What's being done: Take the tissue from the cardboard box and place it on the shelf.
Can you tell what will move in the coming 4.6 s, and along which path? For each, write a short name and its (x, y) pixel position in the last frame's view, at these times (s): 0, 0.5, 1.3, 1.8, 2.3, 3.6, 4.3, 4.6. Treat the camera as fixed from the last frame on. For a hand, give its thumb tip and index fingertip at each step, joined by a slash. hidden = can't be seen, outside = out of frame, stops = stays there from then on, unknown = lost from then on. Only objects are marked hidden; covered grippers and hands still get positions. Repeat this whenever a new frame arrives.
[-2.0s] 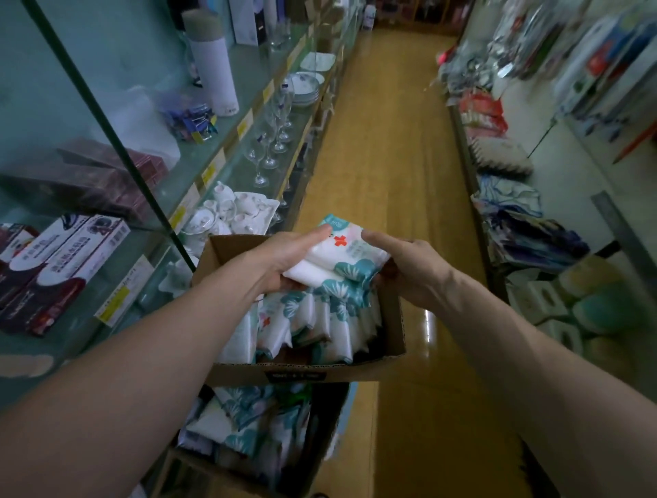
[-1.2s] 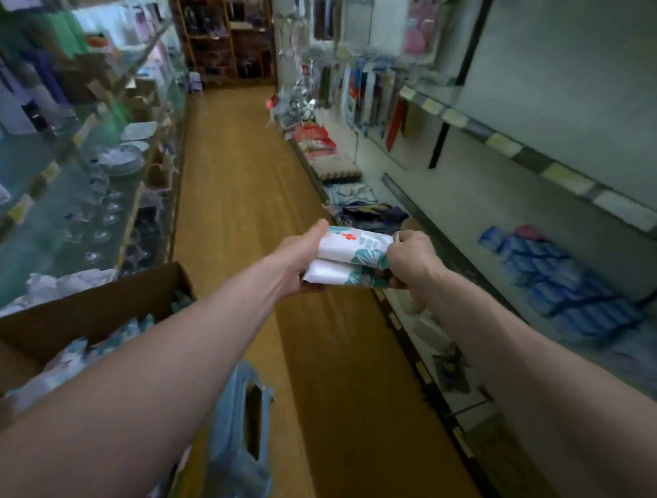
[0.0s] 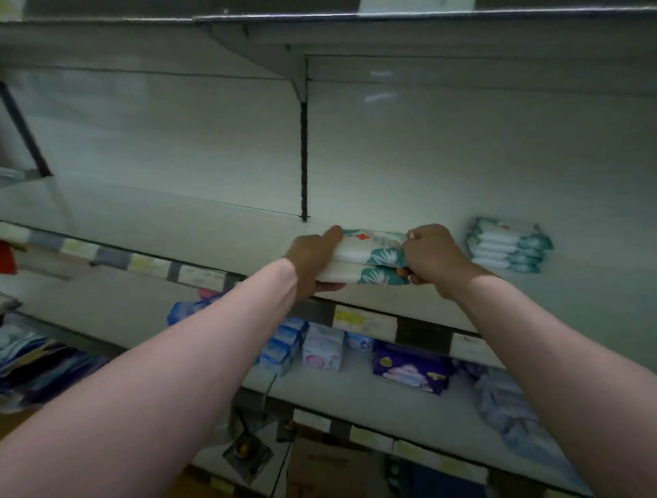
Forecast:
white and teal tissue pack: (368, 247) (538, 211) (545, 212) (573, 206) (573, 206) (573, 206) hidden hidden
white and teal tissue pack: (359, 274) (496, 244) (511, 247) (538, 226) (538, 207) (550, 214) hidden hidden
left hand: (344, 228)/(342, 246) (477, 209)/(471, 225) (491, 238)/(485, 247) (518, 217)/(513, 222) (507, 202)/(507, 191) (469, 216)/(463, 204) (180, 345)/(181, 328) outside
right hand: (410, 252)/(401, 258) (536, 224)/(539, 237) (551, 212)/(543, 226) (553, 192)/(551, 215) (548, 203)/(545, 217) (487, 206)/(480, 205) (194, 333)/(201, 344) outside

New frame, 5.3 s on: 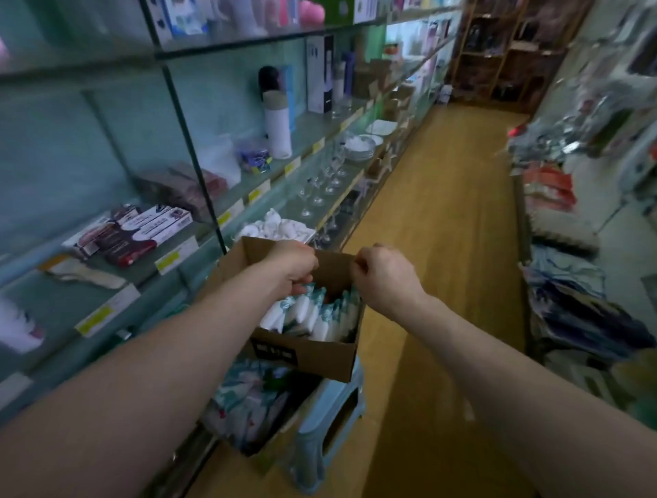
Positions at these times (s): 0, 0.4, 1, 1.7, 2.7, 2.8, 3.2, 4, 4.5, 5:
white and teal tissue pack: hidden hidden (254, 295) (275, 289) (442, 336) (513, 392) hidden hidden hidden hidden
white and teal tissue pack: hidden hidden (236, 312) (264, 294) (448, 290) (524, 342) hidden hidden hidden hidden
left hand: (310, 262)/(317, 252) (247, 277)/(250, 274) (249, 273)/(253, 275) (287, 279)/(283, 276) (429, 297)/(452, 321) (494, 353)/(511, 369) outside unknown
right hand: (356, 257)/(360, 267) (289, 277)/(294, 288) (237, 300)/(255, 293) (276, 254)/(278, 262) (462, 339)/(459, 326) (548, 403)/(546, 387) unknown

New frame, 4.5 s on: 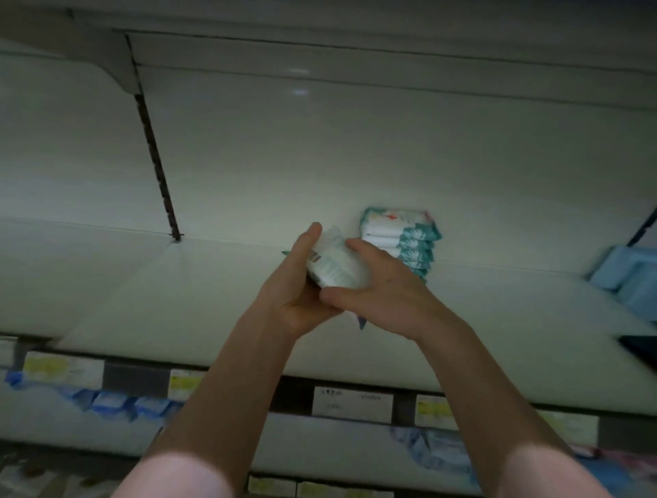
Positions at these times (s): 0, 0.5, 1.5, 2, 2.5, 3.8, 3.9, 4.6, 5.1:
white and teal tissue pack: (339, 263) (378, 211) (404, 206) (393, 214) (406, 221) stops
white and teal tissue pack: hidden (355, 262) (362, 203) (359, 201) (385, 193) (420, 176) (416, 176) (408, 200) (407, 201)
left hand: (324, 228)/(356, 247) (346, 220)/(372, 229) (363, 182)/(365, 189) (362, 179)/(363, 186) (371, 166)/(375, 181) (391, 182)/(389, 176) (392, 180)/(387, 183) (397, 196)/(378, 185) (399, 197)/(391, 188)
right hand: (317, 289)/(338, 236) (364, 218)/(365, 213) (414, 210)/(421, 211) (394, 211)/(399, 206) (396, 209)/(386, 186) (437, 168)/(435, 175) (434, 173)/(433, 170) (422, 194)/(421, 198) (408, 197)/(417, 191)

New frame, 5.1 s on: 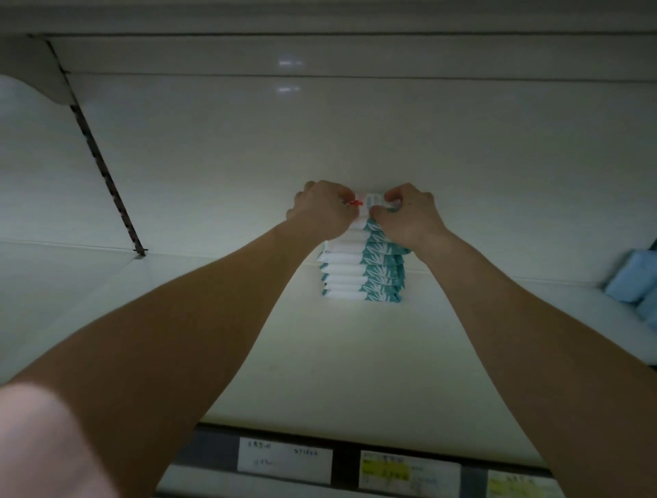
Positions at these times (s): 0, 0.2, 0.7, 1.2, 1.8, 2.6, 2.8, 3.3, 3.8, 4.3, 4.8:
left hand: (361, 204)/(356, 193) (341, 192)/(330, 180) (92, 329)/(94, 314) unknown
right hand: (371, 203)/(385, 195) (369, 191)/(381, 179) (124, 314)/(113, 292) unknown

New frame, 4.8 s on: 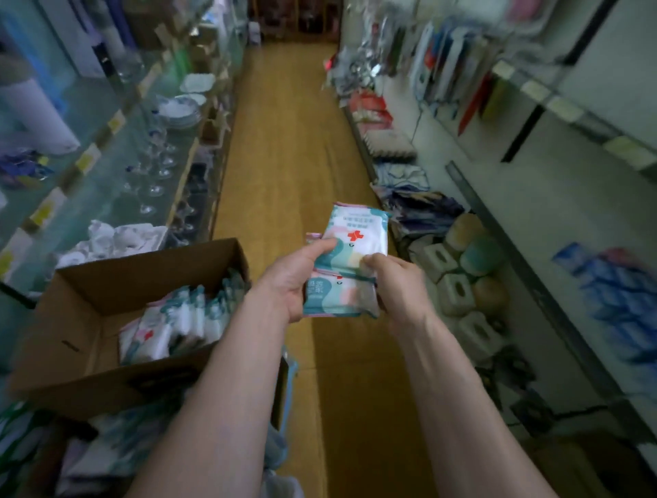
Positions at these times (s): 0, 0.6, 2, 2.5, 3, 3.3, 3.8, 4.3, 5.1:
white and teal tissue pack: (352, 240) outside hidden hidden hidden hidden hidden hidden hidden
white and teal tissue pack: (339, 294) outside outside hidden hidden hidden hidden hidden hidden
left hand: (344, 245)/(351, 259) outside unknown
right hand: (361, 262)/(358, 262) outside unknown

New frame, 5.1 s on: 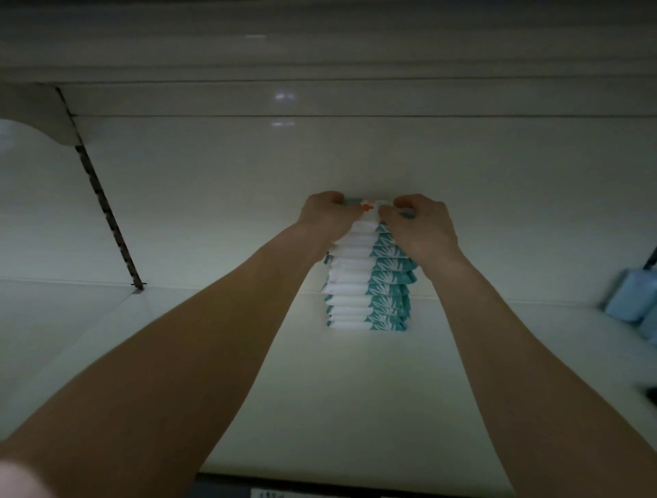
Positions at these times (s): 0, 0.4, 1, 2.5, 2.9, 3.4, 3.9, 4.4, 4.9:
white and teal tissue pack: (370, 215) (331, 221) hidden hidden hidden hidden hidden hidden hidden
left hand: (365, 200)/(353, 197) (294, 206)/(278, 201) outside unknown
right hand: (380, 205)/(390, 198) (338, 193)/(331, 175) outside unknown

